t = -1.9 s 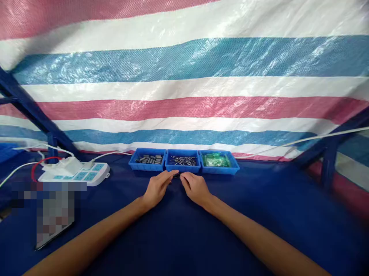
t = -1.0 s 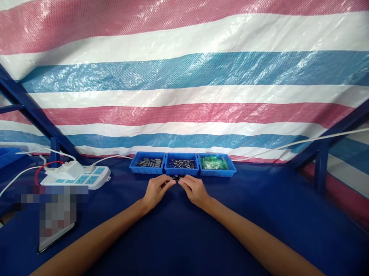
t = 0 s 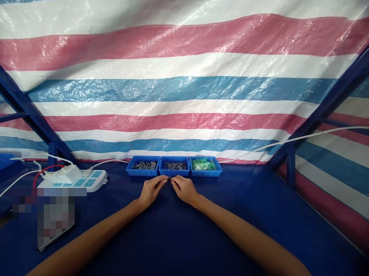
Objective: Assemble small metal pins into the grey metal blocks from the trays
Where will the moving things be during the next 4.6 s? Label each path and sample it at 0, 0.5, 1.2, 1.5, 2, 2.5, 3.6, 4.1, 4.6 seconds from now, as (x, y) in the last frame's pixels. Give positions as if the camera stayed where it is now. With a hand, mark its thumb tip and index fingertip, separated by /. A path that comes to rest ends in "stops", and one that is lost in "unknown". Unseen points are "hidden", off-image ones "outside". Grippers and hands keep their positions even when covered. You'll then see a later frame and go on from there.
small metal pin: (171, 179) (170, 179) (172, 179) (172, 181) (170, 180) (172, 178) (181, 170) (175, 176) (170, 178)
left hand: (165, 182)/(168, 177) (164, 181)/(166, 174) (167, 181)/(169, 178) (165, 181)/(170, 178) (166, 182)/(168, 175) (167, 181)/(166, 183) (164, 180)/(161, 190) (164, 175)/(163, 182) (162, 187)/(160, 179)
right hand: (173, 181)/(170, 181) (173, 183)/(168, 177) (172, 183)/(172, 187) (170, 185)/(173, 191) (173, 184)/(168, 177) (175, 182)/(172, 183) (182, 170)/(181, 179) (177, 175)/(173, 177) (175, 178)/(171, 180)

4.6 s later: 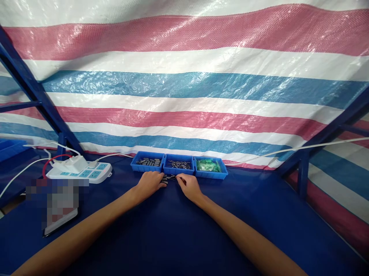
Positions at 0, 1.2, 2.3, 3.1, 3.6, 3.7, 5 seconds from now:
left hand: (165, 184)/(163, 177) (170, 185)/(170, 179) (169, 184)/(169, 179) (169, 184)/(169, 179) (170, 184)/(170, 179) (171, 184)/(170, 179) (171, 181)/(171, 176)

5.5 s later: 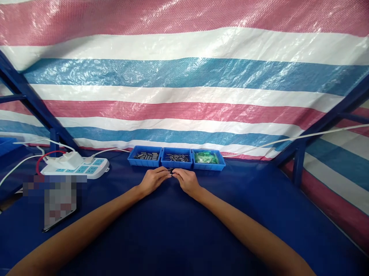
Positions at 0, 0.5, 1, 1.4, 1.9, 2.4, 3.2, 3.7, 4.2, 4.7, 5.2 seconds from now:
left hand: (169, 177)/(172, 175) (167, 175)/(170, 173) (165, 173)/(170, 171) (166, 175)/(169, 168) (168, 174)/(167, 173) (165, 173)/(170, 171) (168, 175)/(170, 174) (169, 177)/(168, 177) (164, 174)/(170, 171) (165, 175)/(171, 169) (165, 174)/(168, 168)
right hand: (174, 174)/(171, 172) (173, 174)/(172, 176) (174, 174)/(176, 180) (173, 175)/(171, 174) (175, 175)/(171, 176) (174, 173)/(175, 178) (175, 174)/(173, 177) (173, 177)/(173, 181) (171, 178)/(174, 183) (175, 173)/(172, 174) (172, 178)/(168, 174)

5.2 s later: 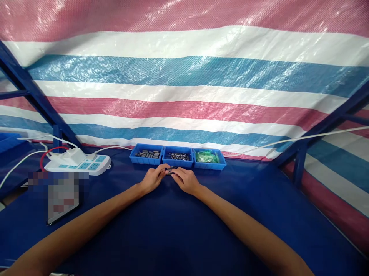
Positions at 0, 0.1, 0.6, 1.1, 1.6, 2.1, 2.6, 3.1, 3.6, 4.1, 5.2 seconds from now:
small metal pin: (172, 172) (172, 172) (172, 170) (173, 170) (172, 171) (177, 163) (175, 169) (174, 170) (174, 169) hidden hidden
right hand: (173, 176)/(169, 172) (172, 178)/(168, 176) (174, 174)/(172, 177) (174, 173)/(175, 178) (174, 174)/(170, 170) (182, 168)/(179, 172) (178, 170)/(177, 172) (177, 172)/(175, 172) (178, 170)/(174, 167) (173, 175)/(171, 171) (175, 172)/(173, 173)

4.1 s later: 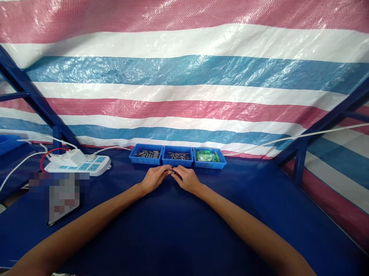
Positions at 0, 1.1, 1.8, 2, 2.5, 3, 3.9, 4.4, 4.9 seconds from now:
grey metal block: hidden hidden hidden hidden hidden hidden hidden (155, 151) (163, 164)
left hand: (170, 172)/(172, 169) (167, 171)/(172, 166) (166, 170)/(171, 165) (169, 173)/(172, 166) (167, 170)/(168, 166) (166, 171)/(170, 166) (170, 174)/(172, 170) (157, 148)/(155, 145) (167, 166)/(167, 164)
right hand: (173, 174)/(171, 170) (175, 171)/(173, 172) (174, 173)/(173, 174) (175, 171)/(174, 172) (175, 172)/(175, 176) (176, 172)/(172, 172) (175, 172)/(175, 176) (178, 170)/(175, 169) (178, 168)/(176, 170)

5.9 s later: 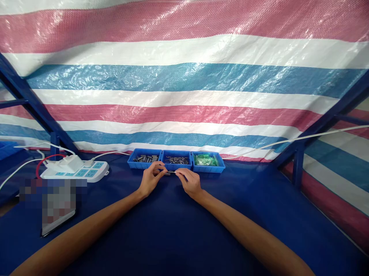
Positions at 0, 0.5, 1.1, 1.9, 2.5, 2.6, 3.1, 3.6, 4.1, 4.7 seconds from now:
left hand: (167, 171)/(164, 165) (166, 171)/(164, 167) (166, 171)/(165, 166) (168, 174)/(168, 173) (166, 171)/(166, 168) (166, 171)/(166, 168) (166, 172)/(166, 169) (167, 172)/(166, 168) (168, 173)/(168, 171) (169, 175)/(171, 173)

